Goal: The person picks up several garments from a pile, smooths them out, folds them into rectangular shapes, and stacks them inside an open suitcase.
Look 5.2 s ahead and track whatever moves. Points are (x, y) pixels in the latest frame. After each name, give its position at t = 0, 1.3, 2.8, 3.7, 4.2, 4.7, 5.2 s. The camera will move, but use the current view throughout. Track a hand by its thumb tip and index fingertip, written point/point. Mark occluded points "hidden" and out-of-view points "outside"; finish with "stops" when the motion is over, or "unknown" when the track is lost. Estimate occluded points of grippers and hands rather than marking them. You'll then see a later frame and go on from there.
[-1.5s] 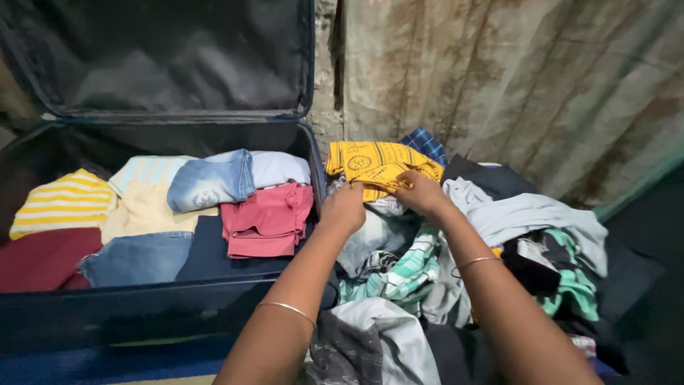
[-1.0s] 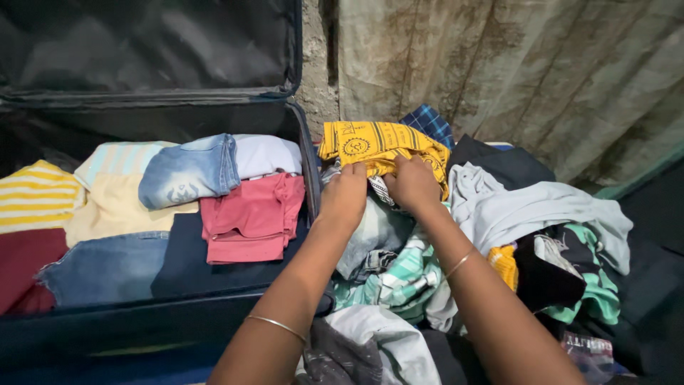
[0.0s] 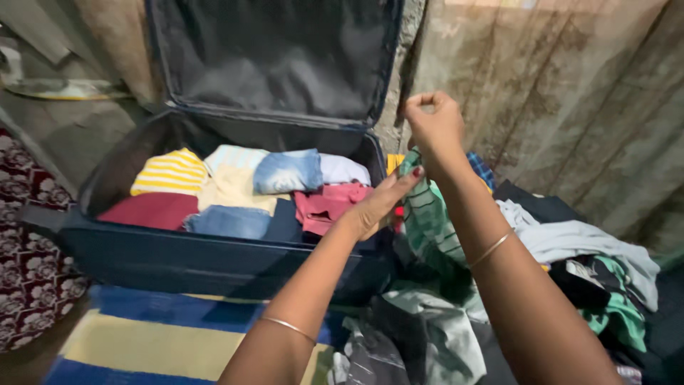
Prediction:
green and white striped shirt: (430, 219) (310, 187) (293, 108) (225, 146) (266, 117) (233, 135) (231, 110)
left hand: (414, 177)/(420, 171) (277, 96)/(283, 90) outside outside outside outside/(291, 23) outside
right hand: (409, 109)/(413, 109) (327, 193)/(329, 161) (389, 12)/outside outside (384, 32)/(378, 52) outside (326, 72)/(331, 38)

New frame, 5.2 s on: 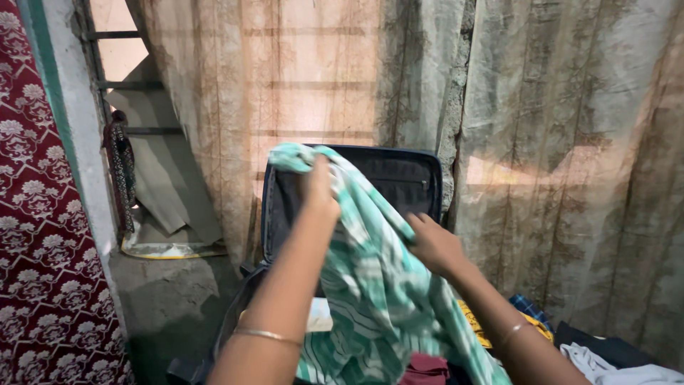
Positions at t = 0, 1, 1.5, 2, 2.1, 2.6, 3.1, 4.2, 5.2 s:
green and white striped shirt: (374, 278) (344, 289) (336, 289) (337, 281) (339, 266) (415, 263) (389, 270) (335, 281) (320, 304)
left hand: (324, 151)/(323, 154) (309, 168)/(320, 172) (272, 183)/(270, 185) (281, 174)/(262, 181) (271, 163)/(249, 167) (355, 194)/(298, 167) (376, 202)/(369, 200) (326, 186)/(334, 195) (294, 238)/(305, 225)
right hand: (407, 244)/(409, 223) (357, 262)/(356, 242) (384, 228)/(383, 212) (361, 293)/(366, 283) (403, 240)/(413, 245) (435, 175)/(434, 167) (435, 240)/(412, 202) (359, 246)/(354, 228) (320, 291)/(311, 281)

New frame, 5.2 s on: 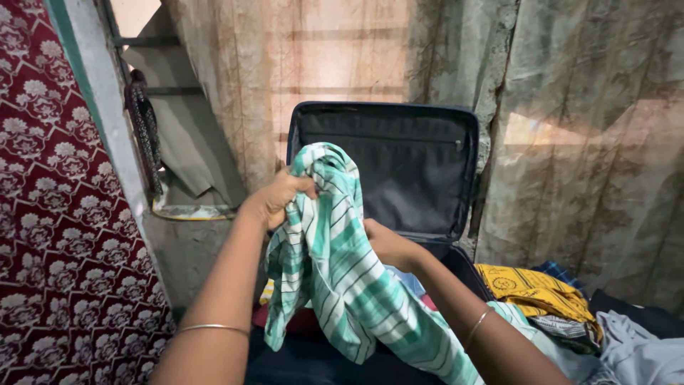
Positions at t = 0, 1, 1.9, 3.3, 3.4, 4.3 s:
green and white striped shirt: (342, 262) (396, 237) (383, 265) (389, 277) (388, 277) (389, 255)
left hand: (315, 195)/(326, 182) (333, 172)/(334, 163) (382, 210)/(391, 215) (360, 180)/(384, 193) (362, 183)/(383, 198) (270, 153)/(282, 158)
right hand: (342, 250)/(332, 239) (480, 211)/(477, 188) (398, 235)/(401, 207) (405, 243)/(402, 250) (398, 257)/(388, 254) (400, 285)/(403, 256)

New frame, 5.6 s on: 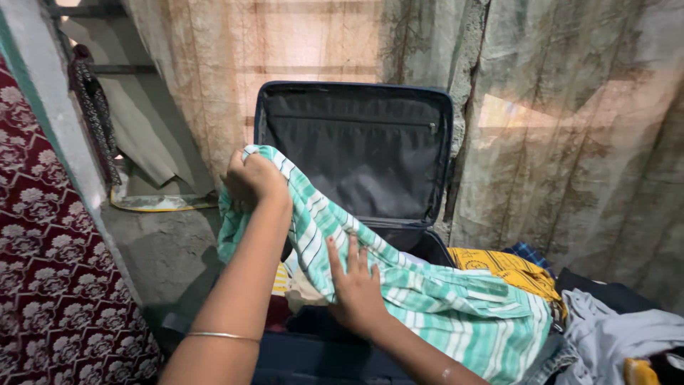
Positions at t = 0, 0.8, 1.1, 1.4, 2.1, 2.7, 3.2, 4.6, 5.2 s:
green and white striped shirt: (379, 273) (440, 228) (425, 207) (412, 223) (437, 222) (409, 217) (400, 201) (403, 218) (421, 218)
left hand: (251, 160)/(257, 158) (359, 167)/(361, 175) (365, 154)/(370, 178) (363, 130)/(370, 129) (408, 144)/(424, 144) (379, 151)/(377, 127) (352, 88)/(338, 78) (358, 137)/(354, 137) (370, 179)/(378, 179)
right hand: (323, 308)/(328, 235) (460, 190)/(430, 180) (457, 141)/(434, 125) (464, 118)/(448, 121) (472, 128)/(452, 126) (494, 138)/(488, 126) (472, 141)/(482, 103) (452, 181)/(452, 163) (481, 134)/(461, 138)

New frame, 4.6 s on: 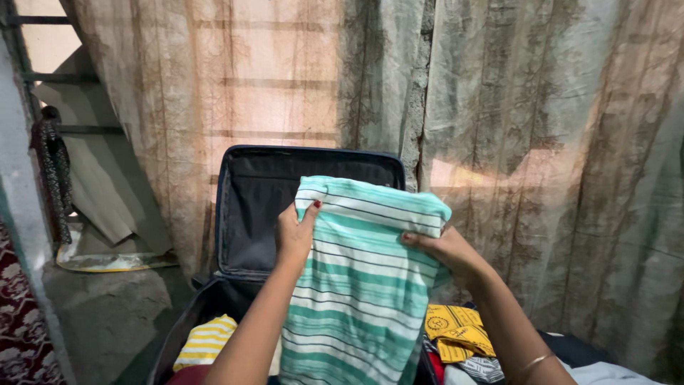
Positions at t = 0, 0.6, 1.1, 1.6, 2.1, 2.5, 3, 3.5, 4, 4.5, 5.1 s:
green and white striped shirt: (361, 278) (377, 278) (365, 322) (354, 302) (360, 314) (375, 296) (374, 295) (369, 298) (372, 247) (331, 297) (336, 320)
left hand: (318, 205)/(316, 204) (328, 243)/(337, 242) (304, 247)/(309, 253) (306, 255)/(294, 236) (322, 266)/(338, 249) (334, 277)/(322, 228) (317, 246)/(317, 245) (321, 280)/(302, 253) (344, 262)/(333, 250) (313, 268)/(346, 259) (308, 260)/(348, 246)
right hand: (401, 243)/(402, 226) (423, 202)/(408, 204) (405, 254)/(417, 235) (400, 271)/(405, 234) (404, 308)/(400, 249) (427, 275)/(429, 233) (440, 254)/(432, 251) (414, 263)/(408, 260) (384, 239)/(383, 222) (355, 265)/(374, 235) (349, 265)/(398, 234)

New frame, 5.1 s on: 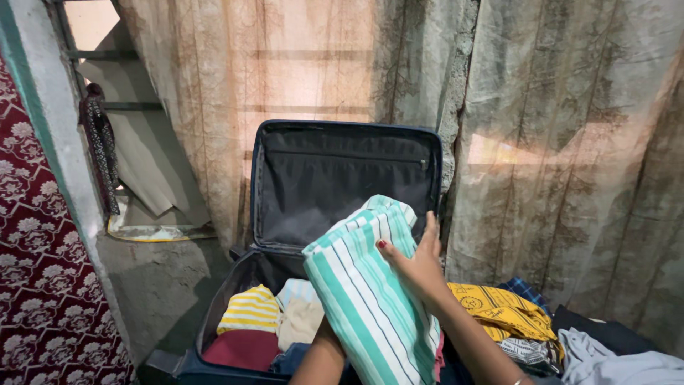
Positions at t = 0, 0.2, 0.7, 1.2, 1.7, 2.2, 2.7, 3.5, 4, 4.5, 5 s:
green and white striped shirt: (372, 294) (381, 295) (407, 285) (382, 254) (379, 261) (334, 298) (307, 295) (301, 295) (298, 296) (300, 294) (297, 287)
left hand: (345, 234)/(385, 221) (347, 236)/(390, 224) (377, 247)/(399, 257) (331, 235)/(364, 220) (272, 222)/(321, 214) (295, 266)/(289, 274) (268, 266)/(258, 278) (268, 267)/(261, 277) (278, 278)/(270, 279) (286, 277)/(276, 274) (285, 292)/(278, 277)
right hand: (384, 240)/(436, 209) (398, 236)/(404, 234) (441, 219)/(433, 228) (440, 257)/(423, 242) (434, 264)/(427, 255) (377, 277)/(382, 261) (344, 272)/(345, 264) (344, 276)/(348, 271) (316, 279)/(327, 269) (323, 281)/(332, 282) (309, 291)/(323, 273)

